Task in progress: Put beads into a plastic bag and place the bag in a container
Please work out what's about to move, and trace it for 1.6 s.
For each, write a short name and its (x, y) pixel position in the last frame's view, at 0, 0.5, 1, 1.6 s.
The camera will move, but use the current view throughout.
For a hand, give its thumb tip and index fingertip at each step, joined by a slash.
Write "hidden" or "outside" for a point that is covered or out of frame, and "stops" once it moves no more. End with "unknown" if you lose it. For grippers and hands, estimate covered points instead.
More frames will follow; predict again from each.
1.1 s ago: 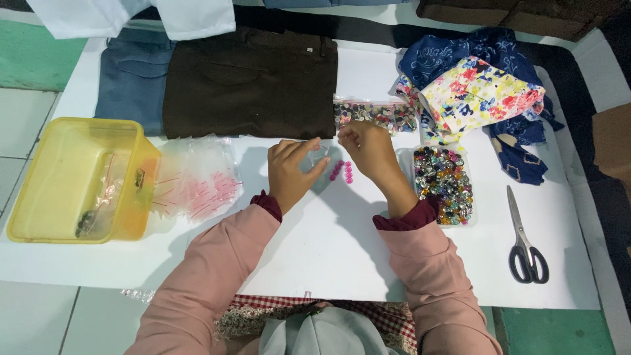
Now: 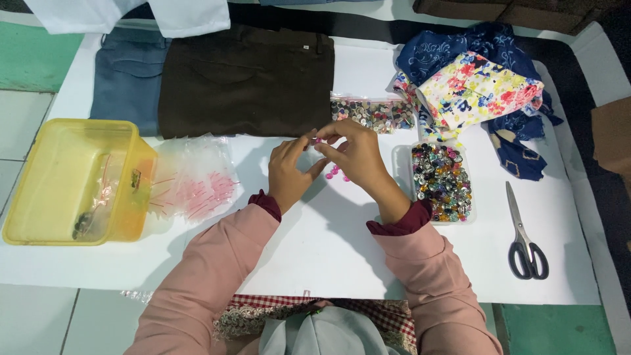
pair of pink beads: (342, 167) (342, 167) (341, 165) (334, 137)
right hand: (317, 146)/(317, 135) (346, 153)/(344, 148) (345, 168)/(339, 166) (333, 140)/(332, 130)

